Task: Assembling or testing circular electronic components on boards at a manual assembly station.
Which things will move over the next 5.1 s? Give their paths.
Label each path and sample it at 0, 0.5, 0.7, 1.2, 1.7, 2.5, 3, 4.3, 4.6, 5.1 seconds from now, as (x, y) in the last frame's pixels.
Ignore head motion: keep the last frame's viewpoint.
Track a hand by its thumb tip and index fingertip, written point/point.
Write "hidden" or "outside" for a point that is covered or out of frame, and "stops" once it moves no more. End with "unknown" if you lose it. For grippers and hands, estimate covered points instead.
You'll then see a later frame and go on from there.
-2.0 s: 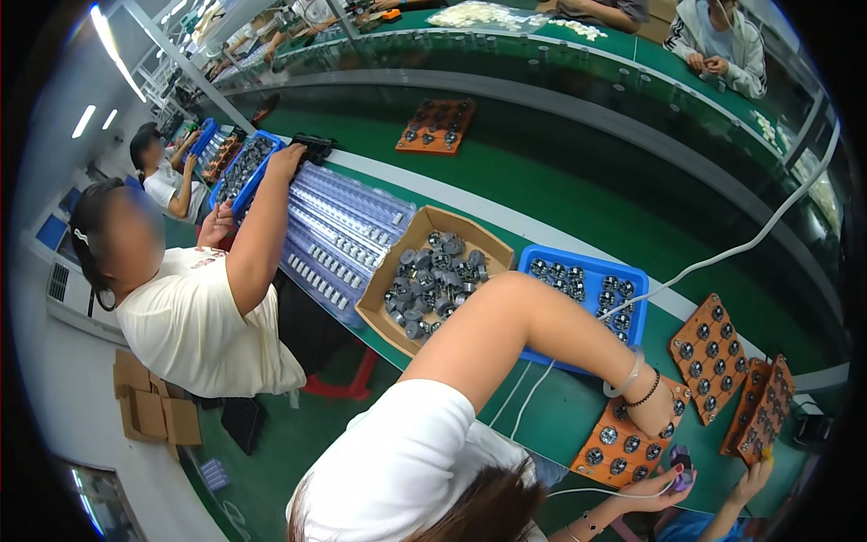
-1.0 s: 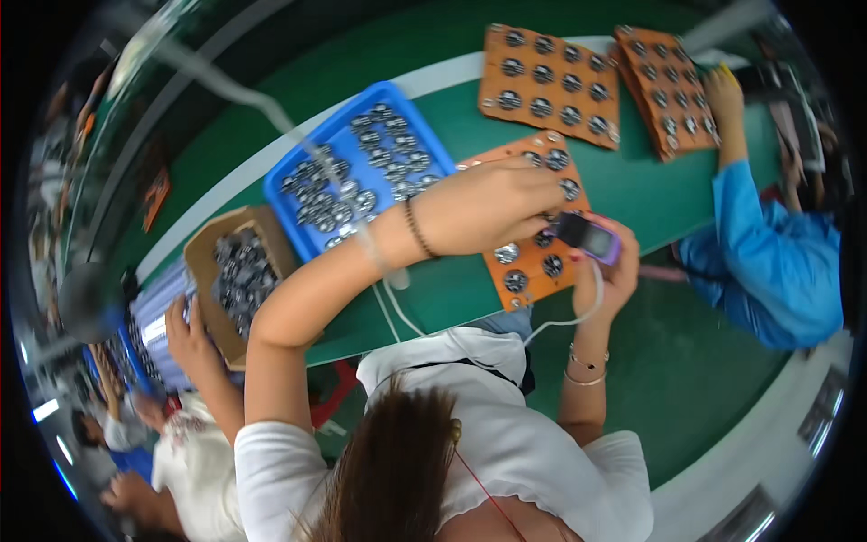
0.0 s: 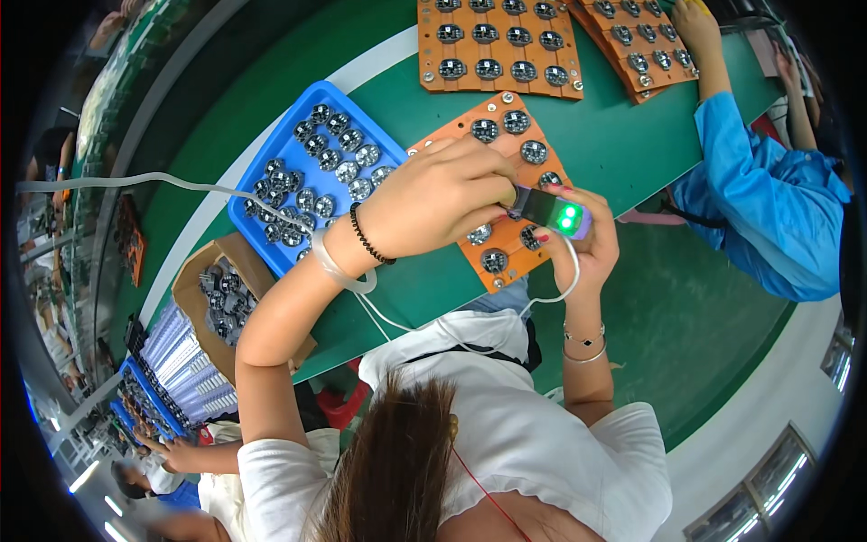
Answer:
purple handheld tester with white cable: (553, 211) (598, 225) (574, 237) (601, 218) (597, 232) (611, 224) (606, 215) (572, 271) (582, 270) (615, 264)
left hand: (497, 215)/(503, 194) (499, 208)/(508, 196) (494, 214)/(507, 209) (502, 220)/(517, 214) (508, 212)/(525, 203) (530, 206)/(539, 197) (541, 195)/(561, 185) (523, 257)/(538, 249) (523, 252)/(533, 238) (566, 209)/(588, 212)
right hand: (534, 229)/(563, 192) (588, 235)/(617, 209) (560, 250)/(591, 220) (600, 229)/(621, 210) (603, 242)/(626, 219) (607, 234)/(630, 213) (594, 221)/(621, 197) (552, 278)/(585, 253) (565, 279)/(596, 256) (603, 270)/(633, 252)

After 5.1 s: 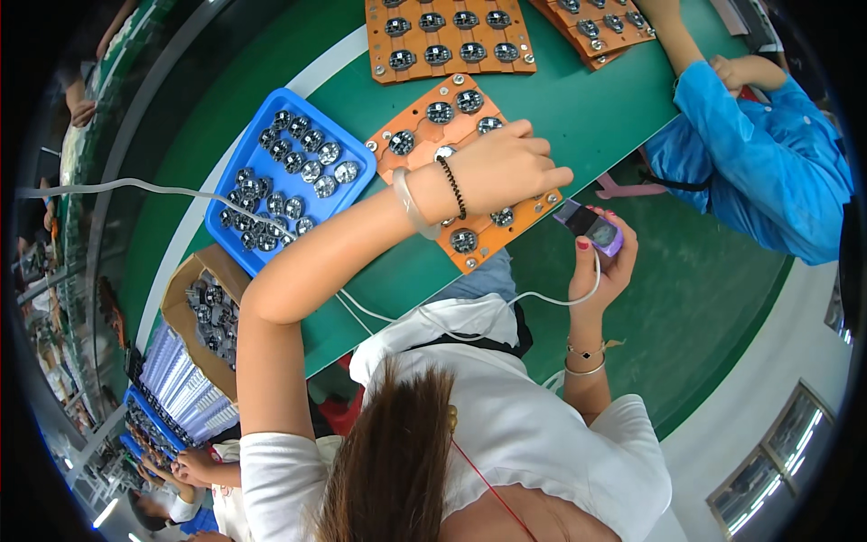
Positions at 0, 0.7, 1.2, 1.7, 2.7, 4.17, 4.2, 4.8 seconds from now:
purple handheld tester with white cable: (591, 228) (595, 240) (531, 275) (533, 268) (372, 62) (567, 158) (570, 169) (567, 148)
orange component board: (463, 171) (463, 171) (467, 174) (485, 183) (301, 10) (248, 41) stops
orange component board: (448, 27) (448, 27) (448, 27) (448, 27) (448, 27) (454, 94) (456, 100) (467, 153)
left hand: (532, 179)/(554, 178) (517, 190)/(546, 176) (448, 99)/(436, 86) (470, 108)/(455, 95) (143, 114)/(171, 71) (394, 44)/(393, 34) (396, 55)/(396, 44) (411, 133)/(406, 108)
right hand: (579, 235)/(608, 214) (608, 239)/(610, 221) (531, 243)/(531, 225) (540, 237)/(540, 227) (359, 25)/(369, 24) (546, 140)/(545, 118) (551, 155)/(550, 132) (589, 128)/(581, 96)

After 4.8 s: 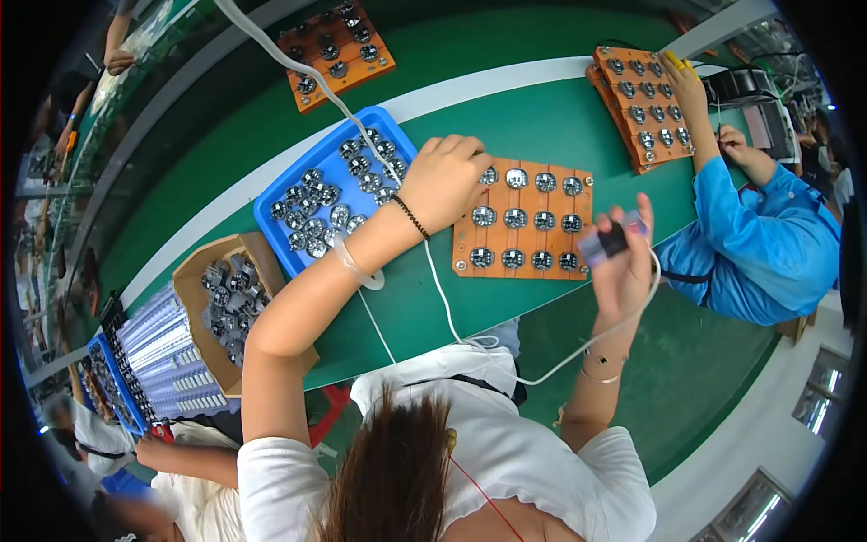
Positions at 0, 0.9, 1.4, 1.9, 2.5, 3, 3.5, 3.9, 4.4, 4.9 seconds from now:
purple handheld tester with white cable: (612, 240) (584, 176) (567, 183) (575, 179) (587, 185) (599, 188) (603, 192) (609, 191) (629, 192) (619, 198)
left hand: (481, 189)/(484, 165) (495, 190)/(497, 168) (510, 193)/(514, 180) (512, 189)/(526, 175) (528, 193)/(551, 157) (544, 193)/(563, 173) (566, 201)/(590, 170) (572, 204)/(595, 163) (549, 194)/(571, 163) (567, 197)/(586, 182)
right hand: (635, 228)/(633, 199) (587, 187)/(595, 159) (563, 195)/(573, 165) (576, 188)/(588, 161) (586, 198)/(597, 166) (599, 199)/(610, 172) (600, 204)/(613, 173) (608, 201)/(615, 173) (634, 202)/(642, 180) (618, 205)/(629, 181)

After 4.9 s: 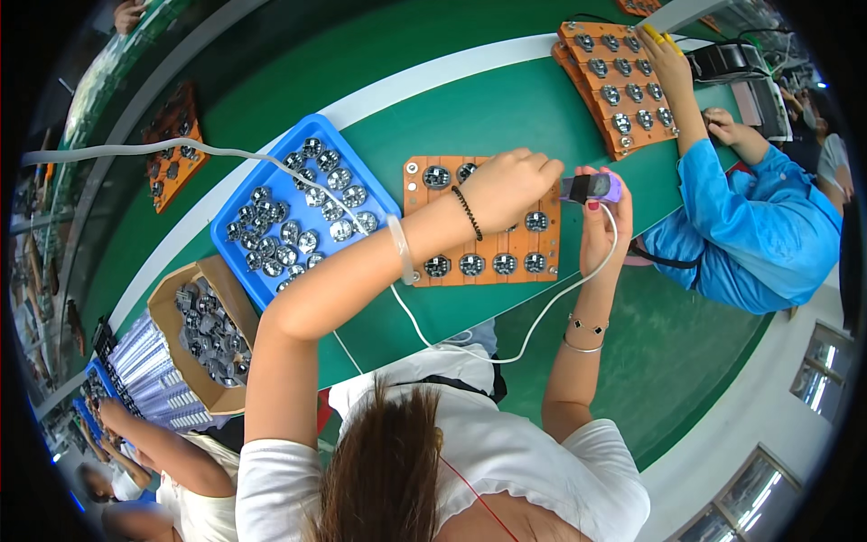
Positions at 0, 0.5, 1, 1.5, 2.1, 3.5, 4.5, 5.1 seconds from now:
purple handheld tester with white cable: (591, 188) (594, 185) (601, 192) (590, 234) (594, 228) (590, 222) (589, 222) (600, 224)
round electronic component: (545, 183) (545, 175) (562, 187) (532, 179) stops
left hand: (532, 190)/(553, 172) (544, 182)/(550, 165) (558, 196)/(572, 167) (529, 232)/(540, 222) (526, 234)/(532, 228) (525, 228)/(534, 217) (540, 226)/(541, 210) (526, 239)/(529, 220)
right hand: (589, 197)/(601, 169) (591, 196)/(603, 169) (601, 202)/(613, 174) (593, 244)/(605, 215) (605, 237)/(614, 218) (594, 223)/(607, 210) (598, 235)/(609, 204) (613, 237)/(623, 207)

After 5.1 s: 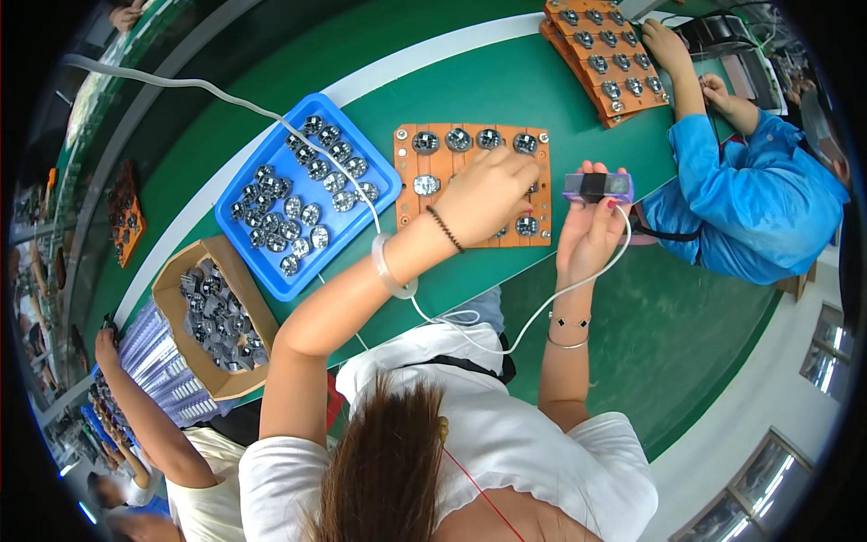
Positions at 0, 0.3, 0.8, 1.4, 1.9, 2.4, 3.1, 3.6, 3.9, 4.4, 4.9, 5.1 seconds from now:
purple handheld tester with white cable: (597, 187) (581, 186) (563, 202) (574, 208) (538, 204) (527, 205) (540, 199) (522, 195) (506, 192) (497, 200) (519, 190) (474, 189)
round electronic component: hidden hidden hidden hidden (464, 179) (495, 203) (459, 183) stops
left hand: (525, 205)/(528, 185) (494, 197)/(503, 180) (524, 216)/(522, 204) (481, 199)/(480, 175) (463, 197)/(469, 188) (487, 218)/(487, 208) (423, 202)/(423, 181) (426, 199)/(427, 191) (416, 191)/(426, 184) (454, 220)/(457, 208) (423, 200)/(428, 190) (432, 210)/(431, 175)
right hand: (611, 198)/(619, 171) (591, 196)/(603, 170) (570, 217)/(576, 175) (587, 224)/(597, 185) (529, 215)/(546, 179) (523, 220)/(541, 177) (552, 219)/(563, 171) (526, 211)/(537, 168) (505, 206)/(517, 165) (494, 216)/(506, 169) (520, 204)/(532, 163) (466, 212)/(477, 163)

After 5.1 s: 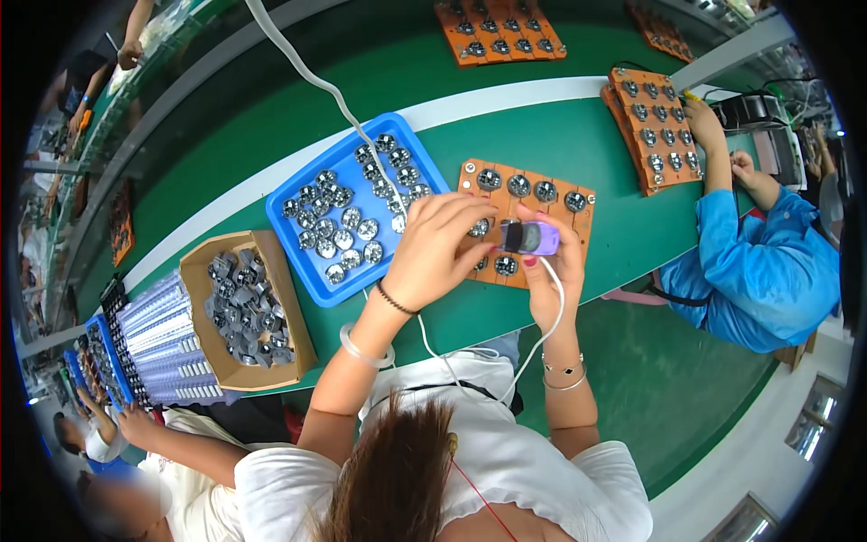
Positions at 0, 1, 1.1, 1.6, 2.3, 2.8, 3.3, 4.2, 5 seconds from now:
purple handheld tester with white cable: (530, 237) (433, 290) (424, 289) (400, 288) (427, 307) (443, 311) (440, 310) (506, 316) (533, 291)
orange component board: (500, 30) (477, 37) (473, 36) (454, 41) (605, 64) (676, 115) (662, 122) (655, 132) (655, 132)
left hand: (484, 248)/(491, 216) (443, 307)/(443, 270) (437, 304)/(437, 268) (413, 303)/(410, 271) (440, 320)/(441, 288) (450, 327)/(457, 298) (447, 325)/(453, 293) (495, 334)/(498, 297) (485, 291)/(492, 284)
right hand: (520, 256)/(535, 213) (538, 52)/(547, 55) (535, 49)/(543, 56) (515, 37)/(510, 46) (654, 136)/(646, 122) (691, 183)/(686, 169) (677, 181)/(669, 174) (499, 334)/(505, 290) (510, 299)/(537, 267)

